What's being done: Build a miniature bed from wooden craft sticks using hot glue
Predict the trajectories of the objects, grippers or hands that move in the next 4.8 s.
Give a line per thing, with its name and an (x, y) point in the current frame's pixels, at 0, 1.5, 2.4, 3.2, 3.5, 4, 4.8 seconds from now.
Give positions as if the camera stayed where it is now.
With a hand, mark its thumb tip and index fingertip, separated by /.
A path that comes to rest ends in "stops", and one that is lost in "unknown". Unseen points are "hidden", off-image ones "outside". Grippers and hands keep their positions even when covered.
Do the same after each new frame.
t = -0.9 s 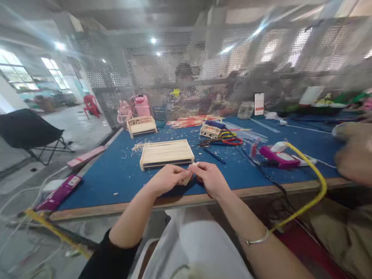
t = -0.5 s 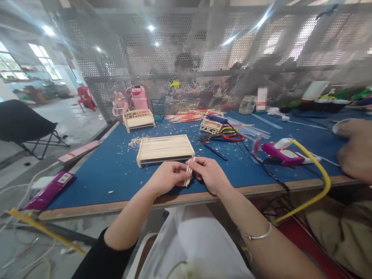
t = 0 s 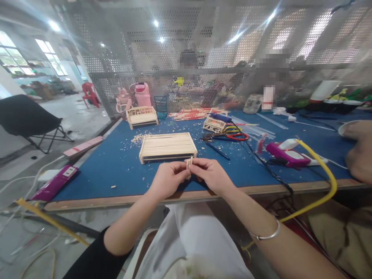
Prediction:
bunch of short wooden sticks: (189, 165) (184, 161) (180, 167) (179, 166) (178, 165) (229, 198) (199, 174)
blue-handled cutting pliers: (214, 146) (214, 146) (214, 146) (214, 146) (217, 128) (224, 155) (230, 191)
left hand: (192, 170)/(194, 172) (182, 158)/(178, 156) (172, 166)/(174, 169) (171, 166)/(172, 170) (168, 164)/(170, 169) (217, 192)/(223, 207) (199, 179)/(199, 188)
right hand: (186, 166)/(183, 167) (194, 162)/(200, 174) (218, 145)/(220, 147) (218, 138)/(217, 141) (231, 123)/(230, 126) (224, 179)/(219, 181) (241, 218)/(219, 196)

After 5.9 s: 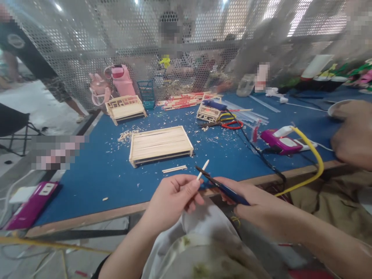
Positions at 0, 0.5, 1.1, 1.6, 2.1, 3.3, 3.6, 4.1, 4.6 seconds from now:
bunch of short wooden sticks: (201, 173) (200, 167) (168, 174) (174, 167) (180, 165) (202, 166) (202, 169) (200, 168) (198, 169)
blue-handled cutting pliers: (221, 188) (217, 180) (247, 147) (216, 151) (226, 145) (222, 142) (218, 145) (220, 142) (216, 146)
left hand: (206, 178)/(205, 188) (199, 174)/(197, 193) (172, 174)/(166, 191) (166, 167)/(168, 172) (176, 166)/(172, 170) (205, 164)/(201, 178) (205, 169)/(200, 180) (206, 171)/(210, 185) (206, 170)/(208, 191)
right hand: (235, 208)/(209, 181) (228, 196)/(206, 187) (245, 174)/(229, 174) (235, 169)/(203, 157) (215, 162)/(208, 153) (201, 157)/(203, 150) (201, 162)/(200, 154) (198, 161)/(200, 153) (195, 162)/(198, 155)

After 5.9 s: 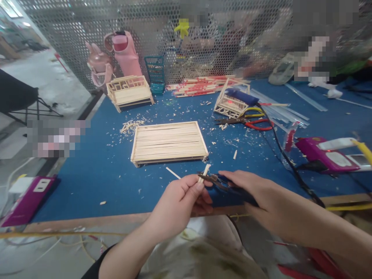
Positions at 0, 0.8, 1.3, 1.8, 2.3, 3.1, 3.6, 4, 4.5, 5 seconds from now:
bunch of short wooden sticks: (203, 176) (205, 178) (205, 182) (207, 187) (181, 180) (198, 175) (199, 177) (206, 190) stops
blue-handled cutting pliers: (224, 184) (225, 186) (226, 186) hidden hidden (230, 169) (235, 156) (231, 148) (238, 150) (238, 152)
left hand: (211, 180)/(210, 194) (205, 182)/(206, 202) (207, 184)/(203, 210) (210, 187)/(210, 208) (175, 176)/(178, 179) (208, 171)/(204, 175) (214, 181)/(211, 184) (219, 190)/(217, 199) (220, 196)/(220, 200) (222, 195)/(222, 201)
right hand: (242, 197)/(216, 176) (239, 198)/(217, 179) (248, 200)/(224, 197) unknown

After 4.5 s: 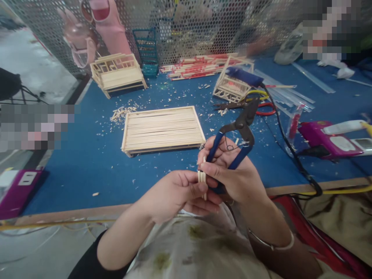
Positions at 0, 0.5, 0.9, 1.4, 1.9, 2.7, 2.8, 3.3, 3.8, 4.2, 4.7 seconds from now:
bunch of short wooden sticks: (202, 180) (203, 180) (187, 168) (195, 173) (197, 170) (192, 168) (192, 169) (193, 167) (183, 165) (193, 171) (199, 170)
blue-handled cutting pliers: (237, 136) (236, 137) (227, 160) (226, 171) (226, 171) (245, 129) (241, 129) (242, 117) (231, 135) (222, 167) (227, 163)
left hand: (216, 186)/(215, 189) (218, 185)/(218, 190) (199, 173)/(199, 175) (213, 178)/(207, 181) (217, 175)/(205, 189) (204, 171)/(203, 172) (203, 172)/(203, 172) (200, 163)/(202, 164) (199, 166)/(194, 162) (192, 174)/(199, 161) (198, 180)/(205, 164)
right hand: (199, 163)/(207, 149) (198, 161)/(206, 151) (224, 175)/(218, 163) (226, 187)/(221, 178) (230, 185)/(222, 179) (252, 153)/(233, 129) (253, 145)/(242, 114) (228, 139)/(224, 134) (212, 147)/(215, 139) (195, 181)/(203, 167) (207, 176)/(210, 164)

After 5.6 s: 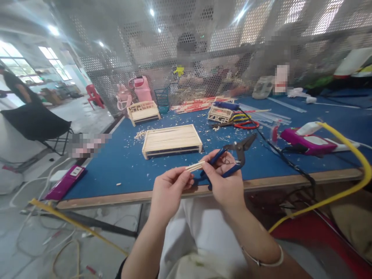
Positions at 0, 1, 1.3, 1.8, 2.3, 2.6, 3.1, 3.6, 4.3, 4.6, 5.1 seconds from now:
bunch of short wooden sticks: (195, 167) (180, 144) (182, 145) (185, 146) (181, 136) (184, 140) (186, 144) (183, 145) (178, 140) (180, 141) (180, 143)
blue-handled cutting pliers: (231, 155) (202, 119) (203, 128) (200, 140) (205, 123) (203, 123) (201, 124) (215, 140) stops
scissors with red and yellow handles: (239, 123) (239, 123) (239, 123) (239, 123) (239, 123) (239, 123) (239, 123) (239, 123) (228, 120) (233, 129) (205, 113)
left hand: (196, 170)/(191, 170) (188, 142)/(187, 152) (192, 136)/(194, 154) (194, 140)/(193, 160) (191, 134)/(192, 147) (193, 138)/(194, 148) (194, 145)/(195, 152) (192, 144)/(190, 152) (186, 135)/(188, 147) (187, 137)/(191, 149) (185, 142)/(190, 151)
right hand: (203, 161)/(209, 157) (195, 127)/(197, 127) (193, 131)/(193, 131) (189, 144)/(187, 143) (189, 139)/(190, 134) (188, 140)/(192, 134) (189, 137)/(192, 132) (223, 136)/(224, 131) (233, 118)/(227, 119) (231, 123)/(231, 124) (209, 99)/(217, 111)

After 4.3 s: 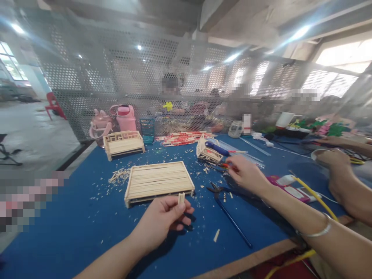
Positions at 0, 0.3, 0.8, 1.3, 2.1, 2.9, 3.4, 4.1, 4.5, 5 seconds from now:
bunch of short wooden sticks: (181, 201) (183, 203) (188, 215) (181, 211) (180, 209) (172, 190) (176, 198) (190, 215) (191, 215) (195, 207)
scissors with red and yellow handles: (222, 164) (229, 176) (213, 170) (183, 174) (183, 174) (211, 173) (205, 194) (200, 185) (201, 187) (211, 178)
small blue hot glue gun: (217, 149) (217, 149) (217, 149) (209, 152) (213, 150) stops
small wooden lattice frame: (208, 153) (208, 153) (208, 153) (202, 158) stops
left hand: (195, 202)/(191, 209) (196, 204)/(195, 211) (198, 218)/(201, 226) (189, 206)/(193, 215) (189, 204)/(192, 212) (179, 194)/(181, 196) (185, 201)/(186, 199) (203, 218)/(202, 227) (202, 218)/(202, 225) (199, 217)/(198, 222)
right hand: (230, 167)/(223, 165) (229, 172)/(228, 172) (228, 167)/(231, 174) (208, 169)/(209, 169) (197, 194)/(187, 180) (205, 190)/(198, 176) (199, 218)/(192, 190) (189, 208)/(188, 189) (192, 207)/(191, 192) (198, 196)/(198, 178)

